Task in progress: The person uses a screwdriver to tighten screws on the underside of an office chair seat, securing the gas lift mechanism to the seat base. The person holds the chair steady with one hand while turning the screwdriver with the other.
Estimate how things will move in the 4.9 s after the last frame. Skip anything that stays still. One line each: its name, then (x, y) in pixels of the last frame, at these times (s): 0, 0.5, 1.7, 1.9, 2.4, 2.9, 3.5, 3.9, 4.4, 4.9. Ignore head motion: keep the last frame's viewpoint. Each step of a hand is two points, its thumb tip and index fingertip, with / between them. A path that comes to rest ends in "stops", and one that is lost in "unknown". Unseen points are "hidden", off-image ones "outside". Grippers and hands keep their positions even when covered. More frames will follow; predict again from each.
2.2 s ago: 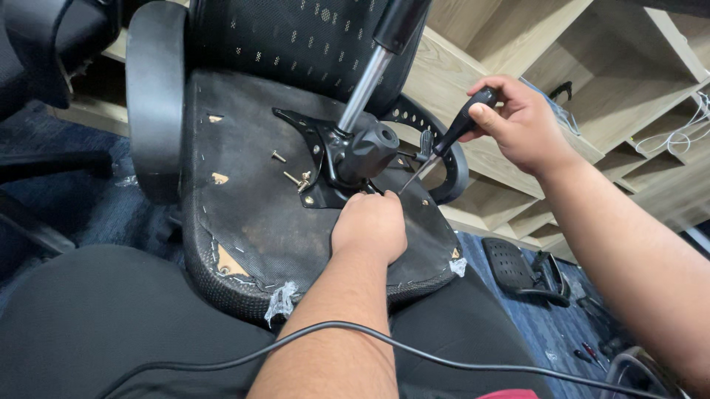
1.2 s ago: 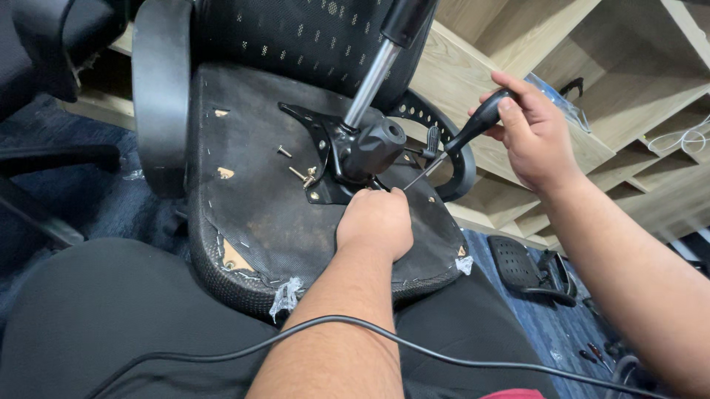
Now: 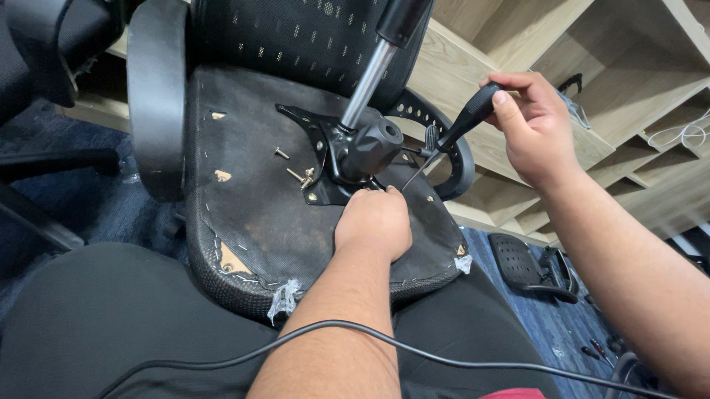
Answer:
black-handled screwdriver: (457, 130) (457, 131) (459, 131) (459, 135) (459, 136) (459, 136) (460, 136) (460, 138) (459, 139) (447, 156)
right hand: (499, 101)/(497, 86) (493, 103)/(493, 81) (507, 102)/(511, 89) (500, 103)/(507, 90) (502, 104)/(507, 91) (504, 105)/(502, 92) (499, 107)/(496, 90) (500, 110)/(499, 93) (501, 120)/(495, 104) (459, 149)/(460, 132)

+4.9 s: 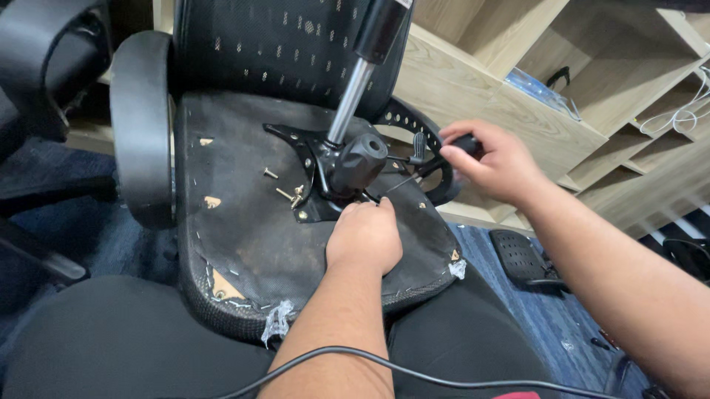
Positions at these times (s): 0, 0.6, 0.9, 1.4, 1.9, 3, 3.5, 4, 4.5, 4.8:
black-handled screwdriver: (434, 164) (454, 149) (454, 153) (454, 154) (450, 147) (445, 148) (446, 145) (441, 143) stops
left hand: (381, 230)/(381, 210) (379, 230)/(379, 224) (380, 230)/(380, 225) (380, 229)/(379, 220) stops
right hand: (445, 156)/(445, 140) (478, 140)/(478, 117) (477, 148)/(479, 126) (486, 153)/(482, 129) (474, 142)/(471, 110) (461, 131)/(460, 113) (475, 117)/(474, 100) (472, 120)/(468, 95) (477, 117)/(479, 99) (478, 117)/(478, 101)

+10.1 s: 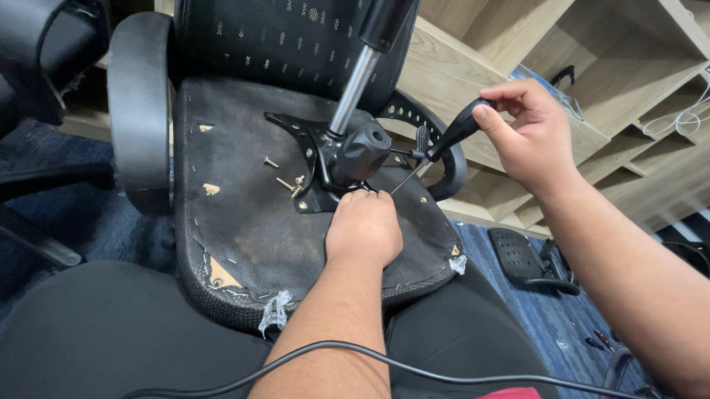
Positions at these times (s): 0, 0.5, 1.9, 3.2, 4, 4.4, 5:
black-handled screwdriver: (448, 139) (430, 145) (458, 144) (447, 137) stops
right hand: (476, 112)/(483, 92) (462, 129)/(455, 113) (479, 145)/(481, 111) (480, 115)/(471, 86) (464, 129)/(475, 77) (472, 119)/(475, 75) (485, 113)/(475, 83)

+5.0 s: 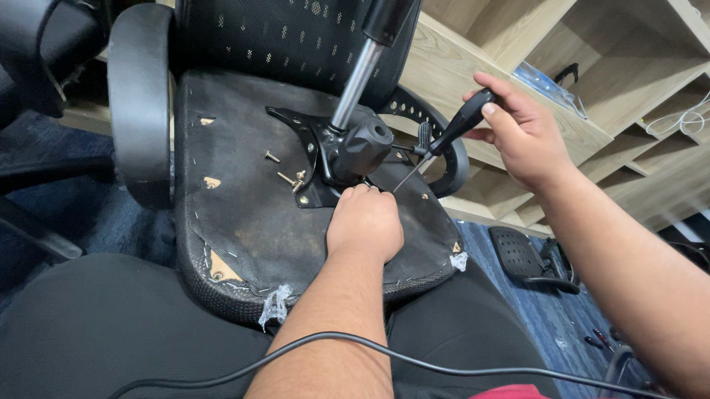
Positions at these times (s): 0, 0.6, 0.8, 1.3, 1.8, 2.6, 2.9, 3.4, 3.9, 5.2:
black-handled screwdriver: (450, 133) (450, 136) (447, 133) (433, 144) (442, 151) (461, 145) (461, 144) (452, 135) stops
left hand: (386, 220)/(383, 213) (387, 219)/(383, 212) (387, 220)/(383, 211) (387, 219)/(384, 211) (386, 219)/(384, 212) (385, 218)/(384, 210) (385, 219)/(384, 211) (385, 216)/(387, 202) (393, 222)/(393, 175) (399, 229)/(391, 181)
right hand: (488, 110)/(478, 80) (482, 109)/(492, 89) (487, 111)/(488, 92) (469, 122)/(468, 102) (457, 139)/(460, 111) (473, 123)/(481, 113) (472, 125)/(481, 113) (476, 116)/(479, 92) (476, 108)/(471, 85) (489, 108)/(486, 92)

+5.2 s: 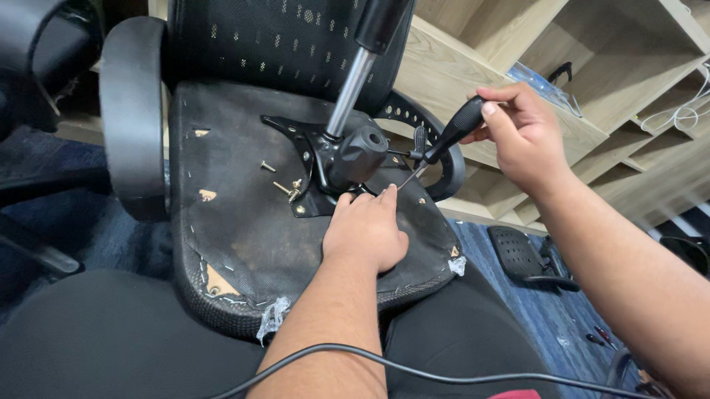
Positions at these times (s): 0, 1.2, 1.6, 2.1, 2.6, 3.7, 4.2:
right hand: (484, 111)/(481, 95) (474, 126)/(476, 88) (472, 122)/(475, 88) (477, 119)/(476, 89) (468, 126)/(473, 89) (487, 135)/(480, 108) (481, 123)/(474, 72)

